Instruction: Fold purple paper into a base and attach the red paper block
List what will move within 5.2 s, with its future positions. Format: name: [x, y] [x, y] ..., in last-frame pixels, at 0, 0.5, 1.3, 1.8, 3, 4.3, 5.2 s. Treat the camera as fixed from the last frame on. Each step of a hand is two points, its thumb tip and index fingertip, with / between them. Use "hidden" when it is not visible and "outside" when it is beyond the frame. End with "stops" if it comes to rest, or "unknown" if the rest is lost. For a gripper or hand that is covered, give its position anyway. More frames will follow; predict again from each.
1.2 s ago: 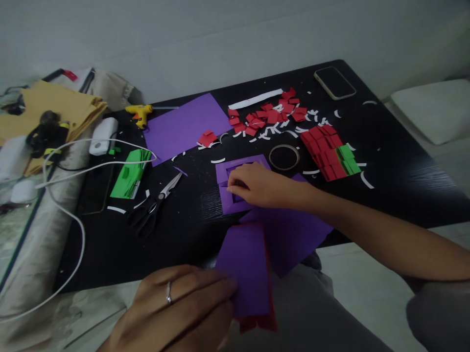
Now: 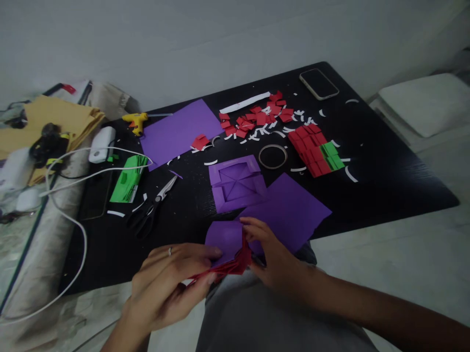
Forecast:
red folded paper block: [228, 253] [209, 236] [214, 213] [220, 179] [223, 180] [222, 182] [226, 180]
left hand: [213, 268]/[213, 269] [196, 225]/[193, 220] [211, 180]/[207, 176] [213, 161]/[210, 156] [217, 169]/[213, 162] unknown
right hand: [250, 255]/[240, 229] [238, 249]/[229, 235] [228, 239]/[228, 225] [228, 203]/[228, 190] [230, 203]/[234, 197] [233, 208]/[232, 182] [237, 204]/[233, 175]

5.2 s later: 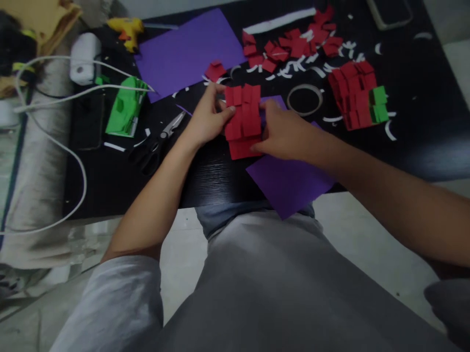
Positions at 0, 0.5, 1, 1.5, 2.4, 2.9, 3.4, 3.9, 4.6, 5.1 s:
folded purple paper base: [270, 105] [270, 105] [270, 105] [270, 105] [270, 105] [270, 105] [270, 105] [270, 105] [261, 116] [225, 62]
red folded paper block: [243, 120] [252, 121] [253, 120] [251, 120] [250, 120] [242, 121] [243, 124] [248, 131] [236, 117] [230, 103]
left hand: [235, 109]/[232, 95] [235, 109]/[237, 93] [239, 108]/[239, 91] [235, 108]/[238, 90] [231, 110]/[236, 91] [232, 109]/[236, 93] [226, 108]/[229, 92] [222, 113]/[227, 89] [231, 92]/[231, 78] [226, 97]/[236, 78]

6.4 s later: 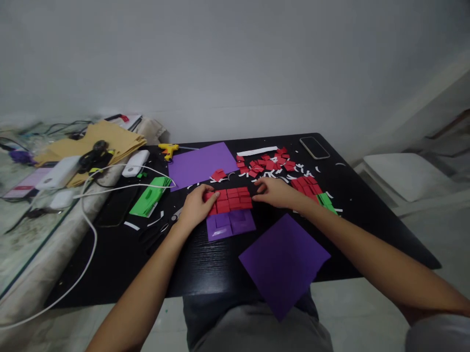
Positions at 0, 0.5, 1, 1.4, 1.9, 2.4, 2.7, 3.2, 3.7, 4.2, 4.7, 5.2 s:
red and green folded paper block: [311, 193] [313, 198] [315, 191] [318, 183] [296, 204] [240, 245] [235, 227] [231, 222] stops
left hand: [218, 193]/[214, 191] [220, 193]/[222, 195] [213, 188]/[214, 189] [247, 220]/[246, 209] [284, 233]/[281, 199] [226, 244]/[221, 245] [216, 223]/[211, 217] [215, 220]/[203, 213] [215, 220]/[201, 217] [207, 220]/[208, 215] [234, 245]/[232, 218] [240, 239]/[235, 213]
right hand: [255, 198]/[254, 189] [304, 194]/[311, 184] unknown

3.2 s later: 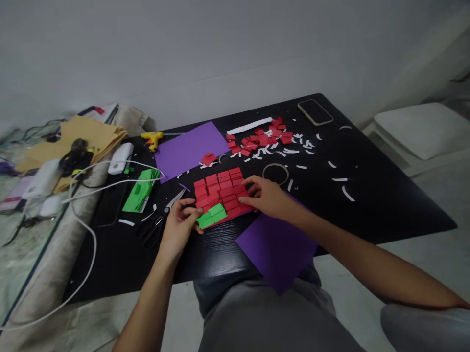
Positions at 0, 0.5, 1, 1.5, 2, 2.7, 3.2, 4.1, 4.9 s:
left hand: [205, 207]/[194, 201] [207, 207]/[194, 205] [198, 208]/[200, 203] [230, 228]/[225, 202] [235, 223]/[228, 197] [203, 192]/[193, 189] [209, 194]/[195, 188] [216, 192]/[203, 181] [214, 192]/[203, 181]
right hand: [240, 198]/[240, 186] [241, 200]/[240, 187] [240, 203]/[230, 191] [227, 230]/[223, 199] [226, 222]/[224, 191] [237, 188]/[239, 168] [241, 193]/[241, 182] [229, 196]/[230, 179] [234, 196]/[232, 183]

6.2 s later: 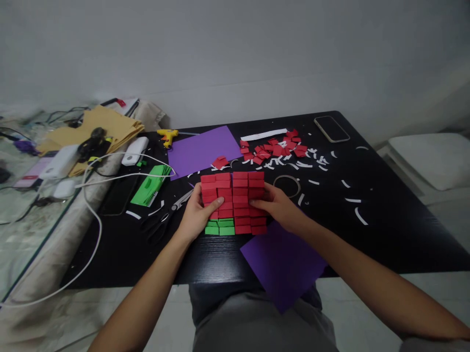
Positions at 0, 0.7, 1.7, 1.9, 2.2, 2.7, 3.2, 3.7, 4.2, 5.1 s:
red folded paper block: [233, 187] [236, 193] [240, 198] [236, 196] [234, 193] [232, 198] [232, 190] [239, 185] [240, 189] [231, 195]
left hand: [224, 198]/[214, 186] [229, 204]/[223, 193] [231, 208]/[229, 199] [232, 209]/[231, 199] [231, 210]/[229, 198] [231, 208]/[227, 197] [231, 205]/[227, 192] [225, 201]/[223, 189] [225, 202]/[224, 192] [231, 203]/[225, 194]
right hand: [248, 202]/[246, 186] [243, 204]/[245, 192] [247, 211]/[243, 198] [244, 212]/[242, 199] [242, 208]/[240, 196] [239, 207]/[240, 195] [238, 204]/[239, 191] [244, 200]/[245, 187] [244, 200]/[244, 189] [238, 204]/[238, 195]

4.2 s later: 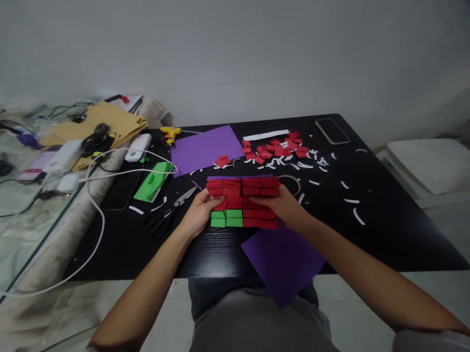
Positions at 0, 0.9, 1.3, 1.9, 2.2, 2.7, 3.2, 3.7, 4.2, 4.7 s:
folded purple paper base: [243, 198] [233, 199] [242, 198] [243, 196] [245, 195] [244, 193] [243, 194] [243, 196] [245, 203] [241, 195]
red folded paper block: [243, 187] [233, 192] [242, 187] [243, 192] [245, 192] [244, 191] [244, 196] [243, 202] [245, 207] [239, 201]
red and green folded paper block: [244, 215] [237, 217] [243, 214] [245, 214] [246, 210] [243, 208] [243, 210] [243, 211] [237, 206] [233, 202]
left hand: [229, 198]/[227, 189] [233, 200]/[227, 192] [230, 197]/[230, 190] [223, 202]/[229, 196] [215, 200]/[223, 191] [227, 199]/[228, 189] [222, 199]/[224, 189] [213, 189]/[226, 192] [235, 201]/[225, 173] [243, 179]/[237, 173]
right hand: [247, 197]/[246, 187] [240, 200]/[241, 193] [247, 198]/[245, 187] [261, 199]/[257, 192] [268, 198]/[260, 190] [270, 201]/[253, 186] [262, 201]/[253, 187] [278, 183]/[257, 195] [254, 229]/[246, 206] [236, 214]/[234, 197]

